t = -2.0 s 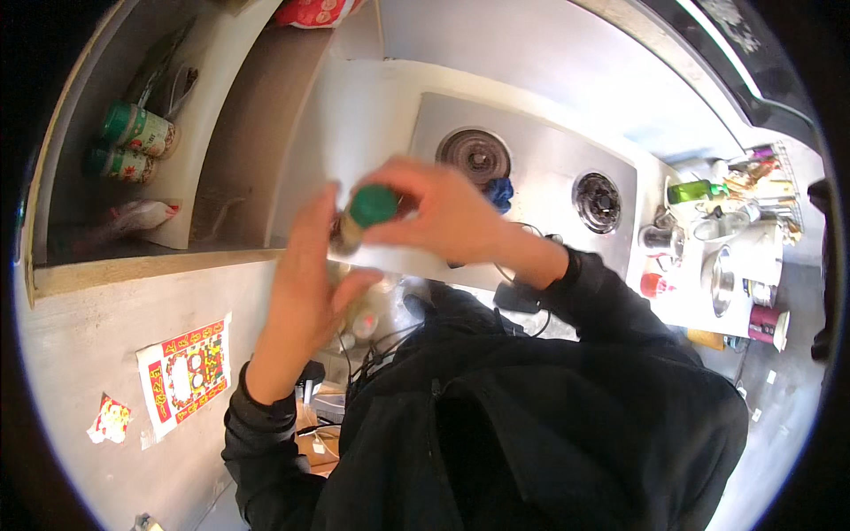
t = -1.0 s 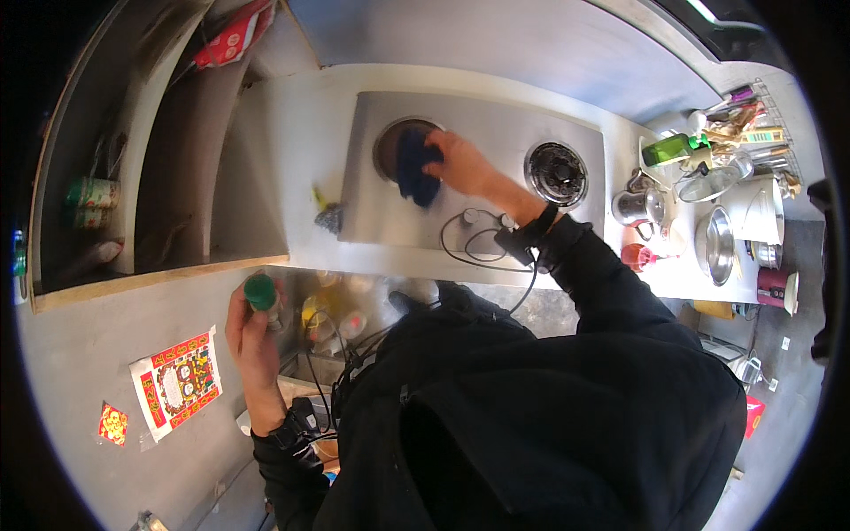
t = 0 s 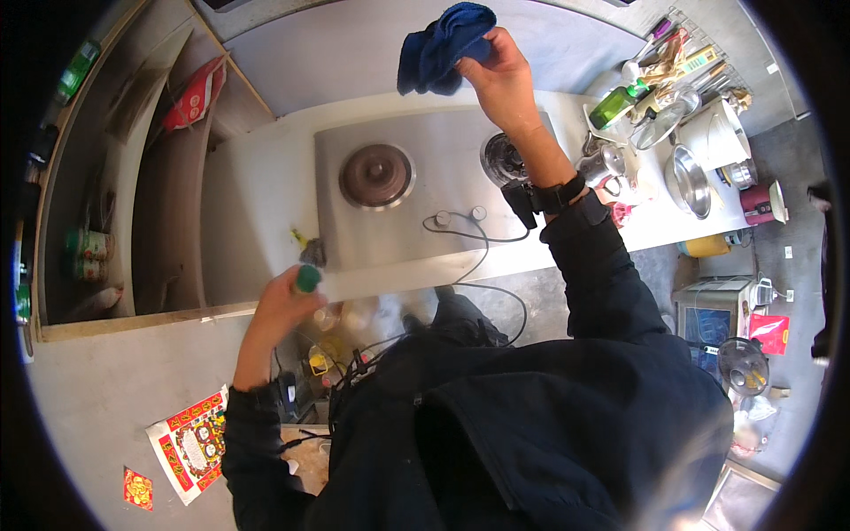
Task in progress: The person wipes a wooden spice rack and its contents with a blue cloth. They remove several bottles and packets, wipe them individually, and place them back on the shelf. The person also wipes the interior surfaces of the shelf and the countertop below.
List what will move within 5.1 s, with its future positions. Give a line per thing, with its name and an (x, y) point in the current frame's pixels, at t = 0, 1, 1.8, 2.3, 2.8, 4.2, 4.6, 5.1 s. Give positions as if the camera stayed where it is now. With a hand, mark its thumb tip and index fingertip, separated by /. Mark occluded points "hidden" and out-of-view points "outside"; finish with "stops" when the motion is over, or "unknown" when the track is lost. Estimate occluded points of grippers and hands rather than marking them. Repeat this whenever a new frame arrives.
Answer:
blue cloth: (442, 49) (661, 217) (564, 353) (603, 358) (609, 354) (644, 288) (609, 290) (631, 315)
green-capped jar of brown spice: (309, 283) (454, 303) (524, 336) (582, 362) (589, 353) (615, 314) (606, 329) (593, 347)
left hand: (321, 297)/(317, 276) (449, 315)/(466, 306) (540, 376)/(561, 355) (584, 380)/(600, 350) (602, 377)/(605, 345) (612, 333)/(626, 303) (597, 329)/(602, 308) (601, 293)/(599, 301)
right hand: (451, 56)/(466, 38) (700, 264)/(700, 207) (577, 352)/(579, 313) (604, 374)/(608, 319) (620, 371)/(606, 317) (653, 304)/(641, 279) (616, 308)/(618, 286) (611, 327)/(636, 302)

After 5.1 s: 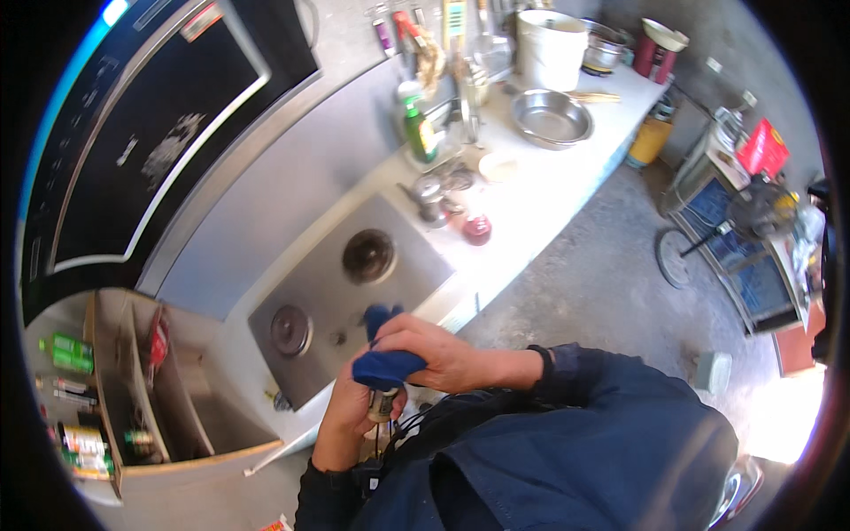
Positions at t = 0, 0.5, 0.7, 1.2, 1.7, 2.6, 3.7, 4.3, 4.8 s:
blue cloth: (386, 361) (445, 305) (454, 297) (430, 288) (386, 302) (332, 352) (303, 409) (278, 395) (253, 425)
green-capped jar of brown spice: (382, 402) (436, 338) (453, 328) (427, 336) (400, 343) (320, 368) (302, 412) (278, 408) (215, 389)
left hand: (374, 352)/(397, 353) (401, 418)/(410, 375) (487, 507)/(514, 445) (396, 401)/(380, 352) (400, 364)/(387, 330) (329, 397)/(341, 377) (312, 417)/(285, 400) (280, 432)/(270, 402) (228, 415)/(224, 398)
right hand: (400, 375)/(379, 349) (450, 318)/(445, 289) (465, 293)/(456, 272) (446, 295)/(438, 273) (388, 314)/(393, 293) (327, 370)/(310, 351) (281, 391)/(275, 382) (264, 381)/(257, 372) (269, 437)/(224, 421)

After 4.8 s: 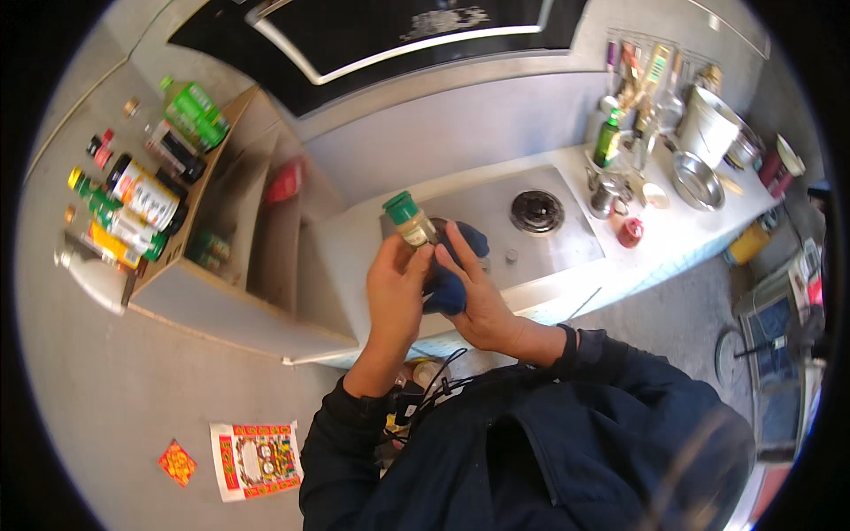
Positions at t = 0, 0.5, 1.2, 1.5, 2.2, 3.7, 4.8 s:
blue cloth: (453, 272) (420, 263) (462, 204) (450, 191) (454, 190) (393, 319) (421, 346)
green-capped jar of brown spice: (412, 222) (376, 248) (262, 236) (270, 217) stops
green-capped spice jar with pale label: (215, 246) (215, 246) (215, 246) (215, 246) hidden (376, 372) (407, 375)
left hand: (429, 249)/(425, 233) (377, 251)/(376, 241) (273, 231)/(256, 243) (248, 225)/(225, 216) (219, 257)/(200, 239) (410, 377)/(381, 360) (417, 382)/(383, 364)
right hand: (443, 300)/(436, 246) (409, 258)/(406, 228) (470, 176)/(453, 189) (468, 155)/(438, 168) (464, 154)/(443, 152) (397, 309)/(361, 320) (386, 314)/(383, 341)

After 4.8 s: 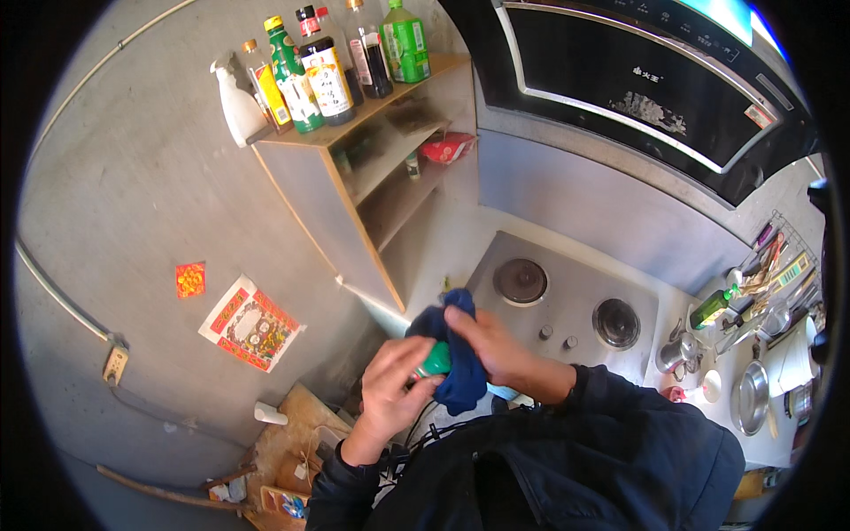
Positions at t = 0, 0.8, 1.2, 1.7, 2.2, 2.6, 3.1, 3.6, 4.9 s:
blue cloth: (456, 350) (438, 351) (440, 336) (453, 337) (450, 328) (458, 317) (456, 329) (459, 325) (433, 361)
green-capped spice jar with pale label: (429, 361) (403, 324) (383, 316) (411, 328) (420, 320) (455, 340) (426, 305) (428, 309) (398, 302)
left hand: (431, 372)/(420, 340) (405, 335)/(392, 299) (375, 319)/(349, 285) (418, 335)/(386, 301) (429, 330)/(398, 296) (458, 348)/(443, 314) (429, 325)/(419, 292) (429, 329)/(410, 291) (391, 320)/(385, 294)
right hand: (452, 308)/(433, 324) (427, 312)/(411, 313) (464, 288)/(424, 281) (477, 289)/(442, 305) (476, 289)/(440, 282) (477, 272)/(451, 308) (458, 304)/(432, 287) (477, 274)/(441, 289) (418, 336)/(415, 302)

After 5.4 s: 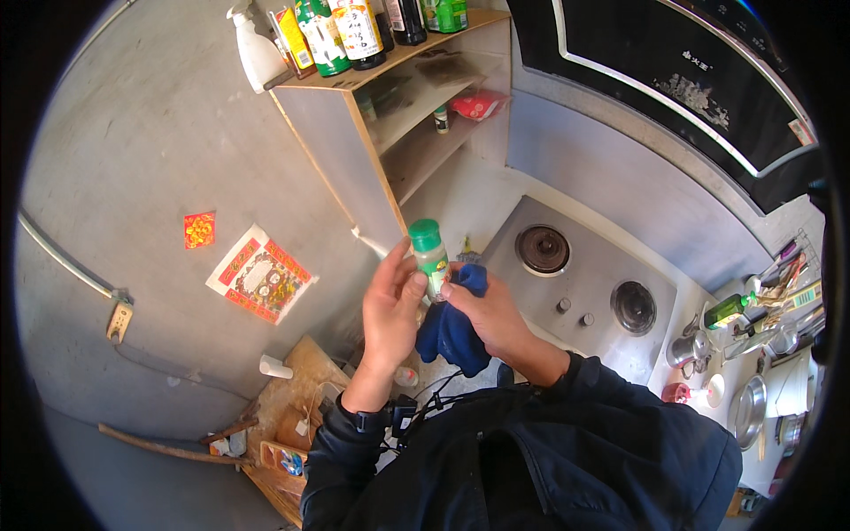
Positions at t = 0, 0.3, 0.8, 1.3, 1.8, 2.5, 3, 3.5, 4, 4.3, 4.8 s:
blue cloth: (454, 325) (465, 306) (484, 251) (529, 242) (544, 243) (559, 243) (555, 245) (543, 247) (548, 216) (535, 179) (508, 208)
green-capped spice jar with pale label: (430, 259) (431, 245) (445, 201) (432, 154) (417, 152) (425, 128) (437, 122) stops
green-capped spice jar with red-green label: (366, 110) (366, 110) (366, 110) (366, 110) (366, 110) (366, 110) (366, 110) (338, 130) (434, 132) (465, 155) (477, 207)
left hand: (424, 277)/(408, 242) (422, 252)/(406, 217) (446, 208)/(436, 183) (431, 166)/(423, 145) (422, 158)/(413, 146) (426, 133)/(413, 121) (424, 137)/(414, 114) (354, 118)/(335, 118) (434, 129)/(430, 118) (460, 153)/(463, 141) (477, 225)/(469, 192)
right hand: (442, 286)/(438, 277) (446, 281)/(452, 256) (470, 245)/(482, 209) (523, 230)/(531, 208) (540, 232)/(546, 215) (556, 233)/(561, 218) (565, 222)/(562, 219) (559, 224)/(545, 222) (575, 196)/(552, 189) (569, 163)/(541, 148) (512, 193)/(502, 168)

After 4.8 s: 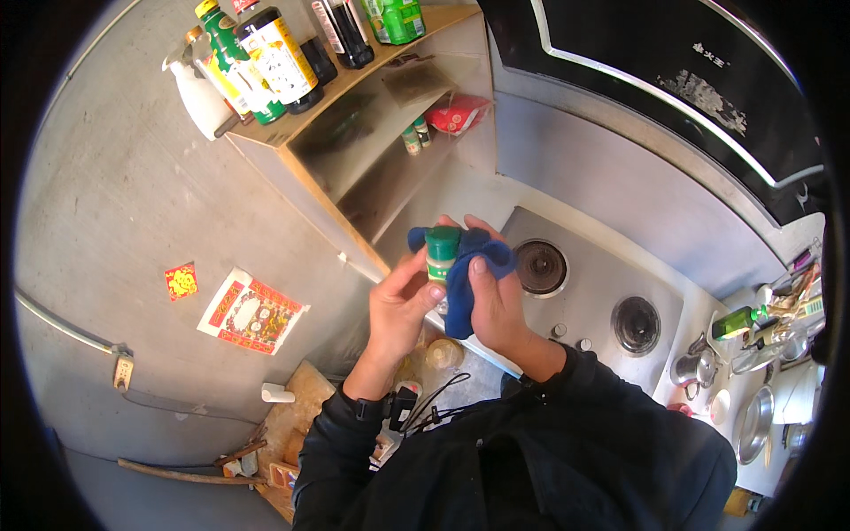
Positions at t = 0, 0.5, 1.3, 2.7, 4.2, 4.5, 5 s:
blue cloth: (473, 272) (434, 334) (459, 366) (453, 347) (462, 315) (466, 306) (490, 272)
green-capped spice jar with red-green label: (442, 263) (430, 360) (440, 342) (408, 334) (413, 271) (430, 247) (401, 179)
left hand: (439, 290)/(432, 246) (416, 339)/(433, 319) (436, 368)/(438, 333) (381, 348)/(399, 296) (406, 268)/(404, 255) (437, 250)/(429, 230) (414, 186)/(405, 179)
right hand: (476, 256)/(467, 219) (425, 328)/(410, 294) (465, 360)/(435, 321) (463, 308)/(427, 284) (467, 268)/(451, 264) (459, 264)/(448, 260) (493, 231)/(478, 237)

